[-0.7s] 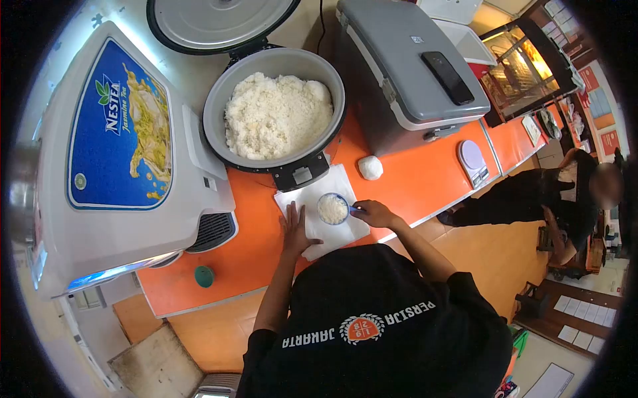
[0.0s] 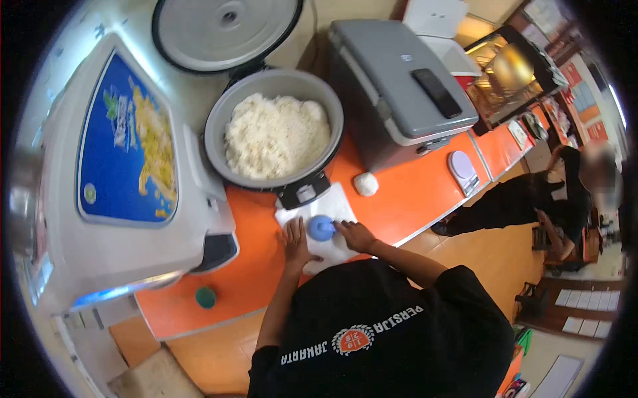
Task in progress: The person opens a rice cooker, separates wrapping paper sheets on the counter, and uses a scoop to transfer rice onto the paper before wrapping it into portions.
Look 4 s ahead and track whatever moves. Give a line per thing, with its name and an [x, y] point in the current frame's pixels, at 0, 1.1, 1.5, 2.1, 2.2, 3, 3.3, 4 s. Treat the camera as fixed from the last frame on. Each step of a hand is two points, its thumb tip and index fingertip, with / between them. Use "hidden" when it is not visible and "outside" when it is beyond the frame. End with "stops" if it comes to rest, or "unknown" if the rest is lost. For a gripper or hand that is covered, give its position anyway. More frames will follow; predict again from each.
blue rice scoop: [322, 228] [325, 234] [324, 234] [348, 195] [336, 148] [309, 142] stops
right hand: [347, 235]/[336, 222] [344, 233]/[341, 225] [342, 236]/[341, 229] [358, 204]/[360, 192] [360, 166]/[363, 145] [344, 252]/[340, 240] [343, 243]/[342, 228] [334, 226]/[339, 224]

